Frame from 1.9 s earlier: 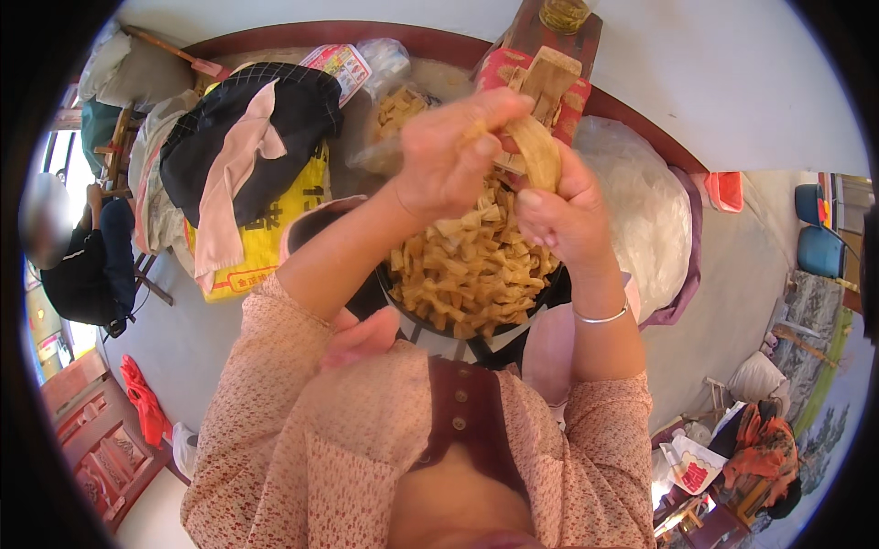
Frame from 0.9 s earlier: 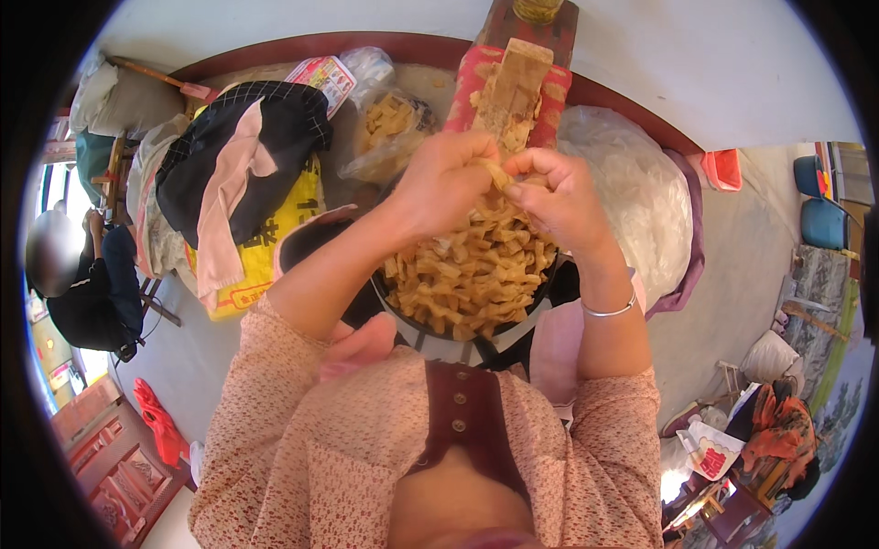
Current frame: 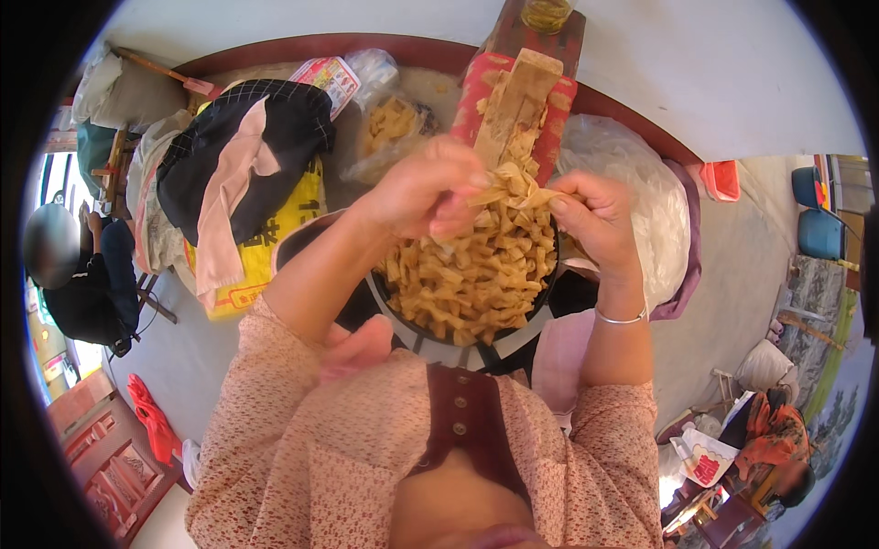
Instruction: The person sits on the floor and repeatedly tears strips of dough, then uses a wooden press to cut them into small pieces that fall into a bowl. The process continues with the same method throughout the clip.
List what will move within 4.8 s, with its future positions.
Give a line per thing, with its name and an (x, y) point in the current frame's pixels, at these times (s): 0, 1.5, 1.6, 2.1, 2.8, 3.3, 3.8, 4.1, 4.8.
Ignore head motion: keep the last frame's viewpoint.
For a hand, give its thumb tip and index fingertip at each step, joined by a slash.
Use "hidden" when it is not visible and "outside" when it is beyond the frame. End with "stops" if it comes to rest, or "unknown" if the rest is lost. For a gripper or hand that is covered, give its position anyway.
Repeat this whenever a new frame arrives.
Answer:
long pale yellow dough strip: (519, 189) (513, 138) (524, 143) (493, 165) (515, 159) (505, 198) (526, 197) (518, 179) (521, 195)
left hand: (482, 172)/(447, 196) (483, 147)/(475, 142) (490, 174)/(481, 168) (457, 83)/(483, 112) (505, 172)/(527, 153) (485, 182)/(496, 184) (495, 176)/(489, 174) (512, 191)/(486, 192) (489, 185)/(452, 201)
right hand: (548, 200)/(543, 203) (535, 137)/(544, 147) (536, 138)/(539, 158) (507, 157)/(495, 181) (495, 176)/(497, 173) (515, 198)/(519, 208) (542, 201)/(523, 192) (530, 183)/(514, 175) (557, 204)/(553, 211)

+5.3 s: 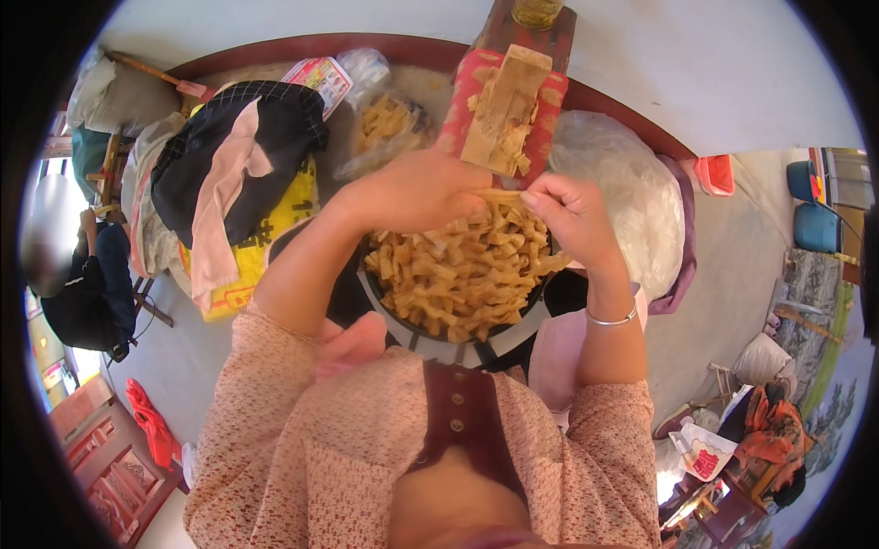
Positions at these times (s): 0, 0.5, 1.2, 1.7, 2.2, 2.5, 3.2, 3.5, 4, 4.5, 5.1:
long pale yellow dough strip: (505, 199) (501, 122) (504, 173) (448, 160) (505, 158) (510, 176) (532, 187) (517, 183) (530, 196) (519, 194) (595, 172)
left hand: (478, 205)/(470, 195) (479, 125)/(476, 116) (484, 124)/(509, 149) (377, 71)/(407, 100) (503, 174)/(526, 152) (481, 181)/(495, 170) (496, 176)/(489, 173) (519, 196)/(485, 186) (486, 177)/(445, 213) (502, 195)/(498, 162) (529, 201)/(529, 201)
right hand: (527, 195)/(533, 206) (518, 122)/(524, 132) (501, 150)/(482, 172) (481, 171)/(470, 197) (492, 175)/(495, 175) (507, 185)/(508, 202) (550, 184)/(529, 182) (533, 168)/(516, 166) (558, 204)/(556, 203) (535, 197)/(539, 200) (621, 174)/(609, 171)

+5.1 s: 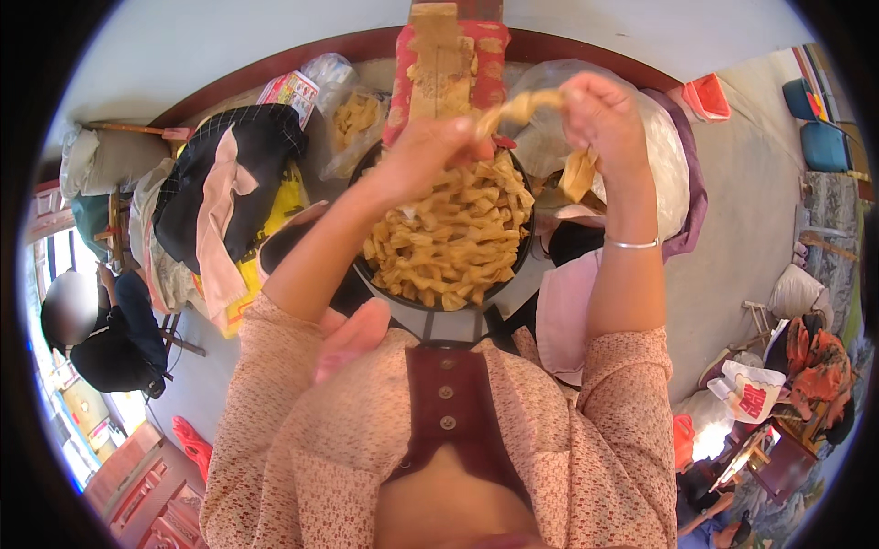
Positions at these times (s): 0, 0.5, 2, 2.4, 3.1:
long pale yellow dough strip: (538, 102) (668, 50) (414, 339) (403, 389) (429, 356)
left hand: (479, 149)/(485, 151) (494, 216)/(504, 189) (315, 284)/(362, 315) (412, 446)/(437, 367) (427, 371)/(450, 319)
right hand: (563, 95)/(549, 95) (642, 51)/(625, 28) (459, 330)/(446, 349) (458, 352)/(432, 365) (434, 354)/(430, 350)

